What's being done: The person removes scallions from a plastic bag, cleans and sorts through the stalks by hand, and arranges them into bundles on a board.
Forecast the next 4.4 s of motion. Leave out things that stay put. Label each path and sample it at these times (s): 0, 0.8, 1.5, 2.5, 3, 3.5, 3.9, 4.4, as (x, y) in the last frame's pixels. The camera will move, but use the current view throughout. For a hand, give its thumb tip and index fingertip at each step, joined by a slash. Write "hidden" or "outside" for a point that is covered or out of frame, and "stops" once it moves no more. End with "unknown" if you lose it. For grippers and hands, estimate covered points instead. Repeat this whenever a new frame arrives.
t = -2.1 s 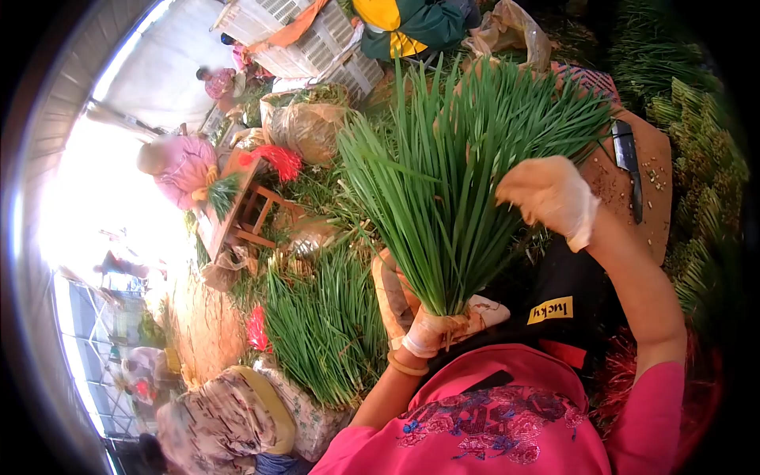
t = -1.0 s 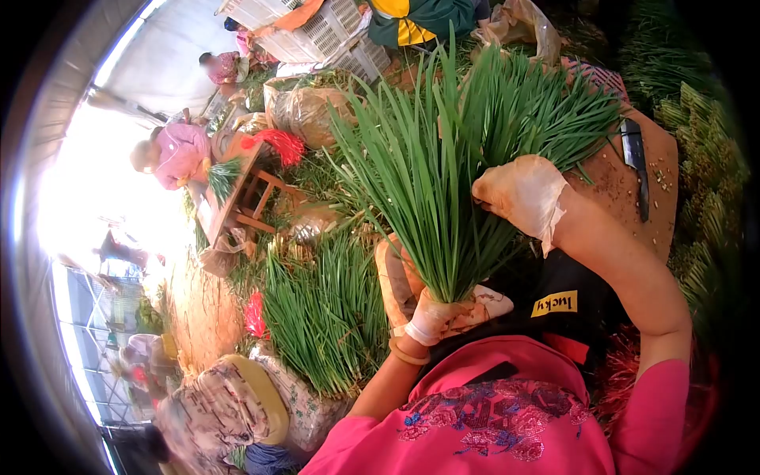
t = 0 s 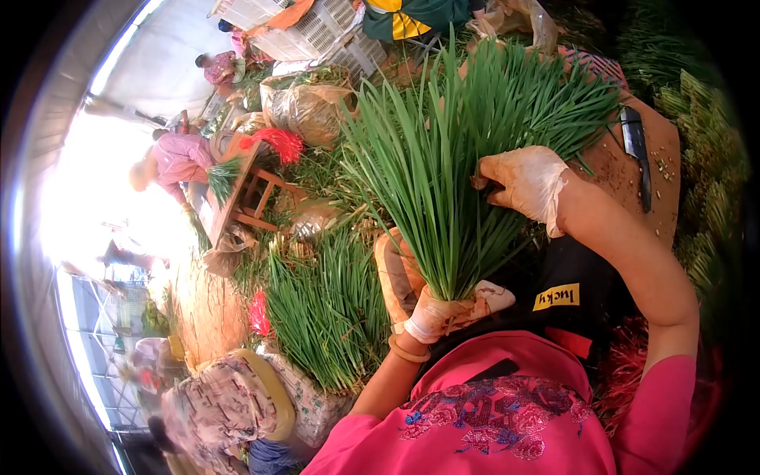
bunch of green scallions: (433, 196) (423, 177) (594, 234) (674, 84) (672, 70) (560, 153) (475, 182) (420, 207)
left hand: (472, 310)/(478, 270) (464, 288)/(465, 258) (539, 330)/(545, 305) (683, 163)/(670, 119) (681, 148)/(664, 105) (525, 111)/(533, 69) (450, 168)/(457, 113) (406, 204)/(405, 158)
right hand: (496, 197)/(486, 179) (526, 281)/(520, 243) (602, 236)/(588, 227) (683, 114)/(672, 83) (682, 73)/(668, 62) (686, 138)/(666, 116) (583, 240)/(593, 225) (547, 264)/(549, 255)

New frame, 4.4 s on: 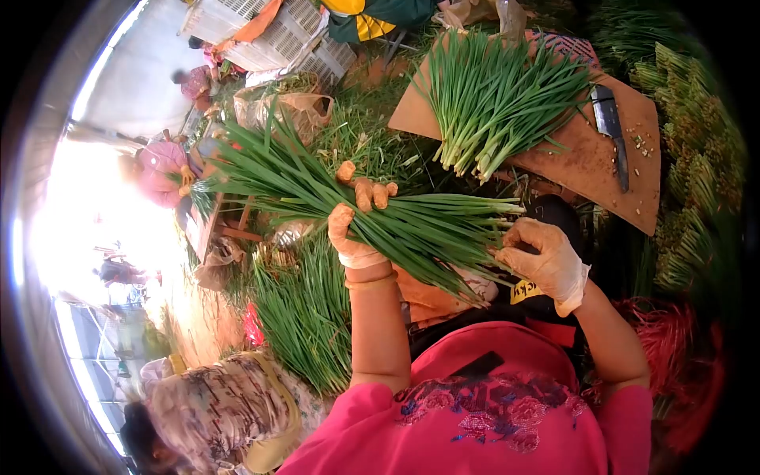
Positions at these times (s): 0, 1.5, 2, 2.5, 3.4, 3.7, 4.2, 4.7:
bunch of green scallions: (362, 214) (365, 250) (397, 194) (475, 67) (473, 76) hidden hidden hidden
left hand: (347, 212)/(345, 167) (306, 221)/(322, 183) (379, 154)/(395, 137) (415, 48)/(446, 48) (501, 134)/(500, 91) (478, 110)/(460, 66) (488, 106)/(482, 80) (486, 99)/(473, 75)
right hand: (504, 258)/(507, 248) (489, 243)/(479, 201) (435, 286)/(432, 256) (471, 142)/(495, 121) (547, 110)/(541, 117) (566, 90)/(563, 97) (569, 62)/(566, 69) (543, 43)/(543, 48)

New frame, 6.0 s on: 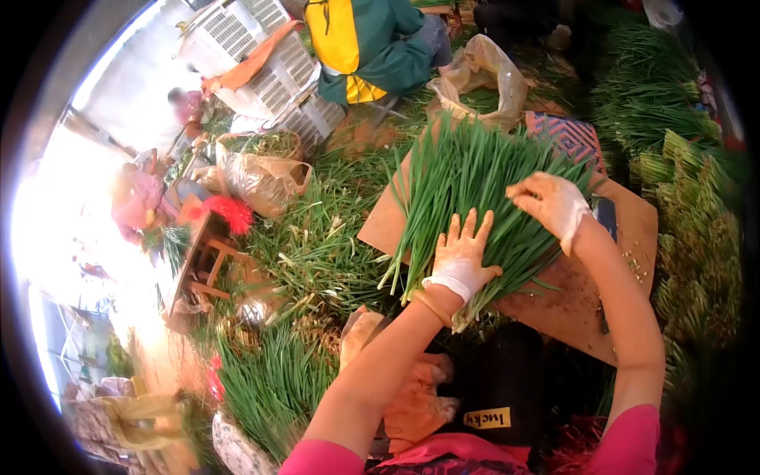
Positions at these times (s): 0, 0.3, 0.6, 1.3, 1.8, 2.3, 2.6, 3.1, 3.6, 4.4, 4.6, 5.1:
pile of cleaned scallions: (481, 202) (481, 202) (481, 202) (481, 202) (481, 202) (481, 202) (481, 202) (481, 202) (481, 202) (506, 247) (504, 251) (489, 256)
left hand: (497, 271)/(489, 211) (464, 229)/(450, 198) (421, 222)/(406, 198) (426, 226)/(413, 206) (426, 264)/(419, 237) (418, 249)/(413, 230) (420, 250)/(413, 227) (417, 261)/(404, 223) (410, 263)/(402, 229) (488, 297)/(456, 249) (474, 267)/(442, 234) (381, 280)/(357, 245)
right hand: (521, 206)/(512, 192) (465, 209)/(449, 183) (494, 213)/(491, 207) (503, 244)/(492, 234) (457, 225)/(446, 217) (440, 242)/(440, 235) (444, 213)/(446, 217) (443, 179)/(444, 185) (469, 388)/(449, 363) (515, 278)/(523, 288) (525, 282)/(542, 293) (511, 382)/(508, 376)

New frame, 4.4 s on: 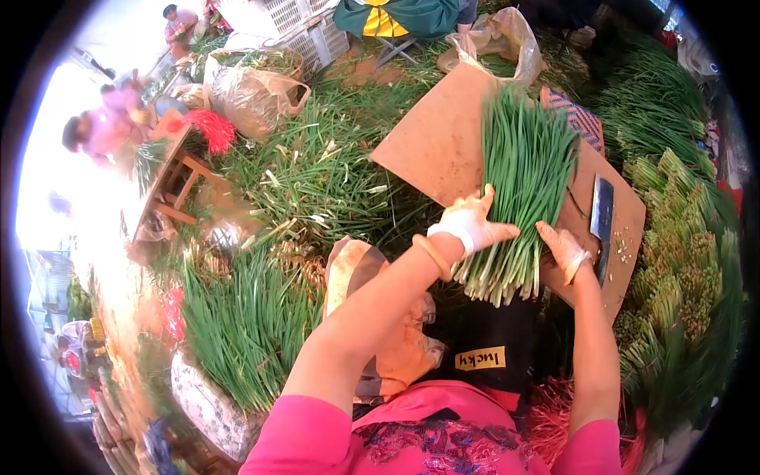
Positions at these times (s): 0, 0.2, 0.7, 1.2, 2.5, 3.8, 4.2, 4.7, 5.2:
bunch of green scallions: hidden hidden hidden hidden (269, 367) (255, 337) (267, 330) (268, 325) (225, 327)
left hand: (514, 234)/(482, 184) (497, 205)/(463, 169) (415, 196)/(389, 158) (324, 415)/(321, 407) (274, 392)/(268, 390) (294, 385)/(283, 378) (294, 372)/(284, 362) (306, 364)/(304, 361) (247, 374)/(250, 346)
right hand: (539, 221)/(535, 236) (544, 228)/(548, 246) (521, 325)/(515, 320) (423, 349)/(411, 320) (439, 336)/(428, 323) (272, 381)/(282, 377) (288, 359)/(294, 360) (283, 357)/(290, 350) (269, 378)/(258, 352)

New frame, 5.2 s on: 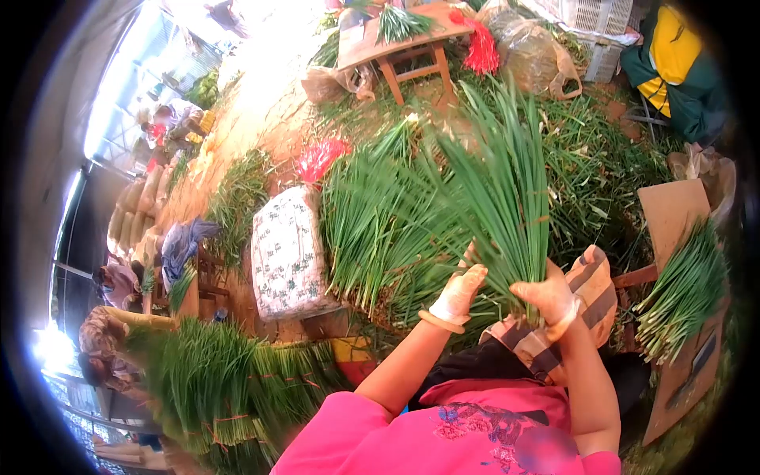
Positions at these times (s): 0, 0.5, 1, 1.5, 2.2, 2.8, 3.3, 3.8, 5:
bunch of green scallions: (508, 208) (561, 274) (552, 259) (665, 260) (618, 268) (591, 324) (562, 324) (550, 323) (571, 334)
left hand: (481, 265)/(486, 242) (533, 207)/(584, 183) (519, 148)/(520, 139) (695, 269)/(691, 226) (628, 275)/(628, 254) (588, 357)/(602, 331) (557, 349)/(565, 327) (552, 331)/(555, 312) (559, 361)/(567, 345)
right hand: (515, 286)/(515, 254) (565, 381)/(561, 344) (613, 374)/(614, 373) (623, 330)/(666, 263) (580, 338)/(580, 316) (640, 313)/(653, 293) (624, 317)/(617, 314) (666, 311)/(657, 303) (607, 310)/(607, 301)

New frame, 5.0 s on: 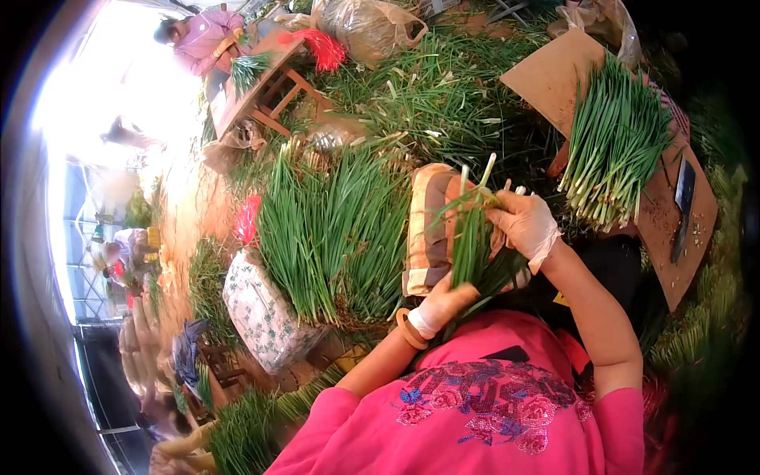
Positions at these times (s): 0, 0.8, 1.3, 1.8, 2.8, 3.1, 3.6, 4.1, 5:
bunch of green scallions: (469, 255) (469, 272) (467, 270) (462, 272) (436, 265) (445, 265) (440, 261) (445, 260) (441, 269)
left hand: (475, 286)/(483, 266) (460, 297)/(461, 270) (468, 298)/(469, 268) (460, 293)/(462, 265) (434, 277)/(441, 259) (454, 294)/(457, 269) (451, 289)/(451, 263) (455, 292)/(443, 255) (440, 293)/(442, 271)
right hand: (490, 214)/(488, 204) (548, 90)/(542, 80) (486, 240)/(492, 233) (546, 70)/(532, 77) (531, 163)/(520, 170) (477, 231)/(479, 240) (511, 204)/(505, 212) (473, 228)/(468, 219) (584, 74)/(579, 76)

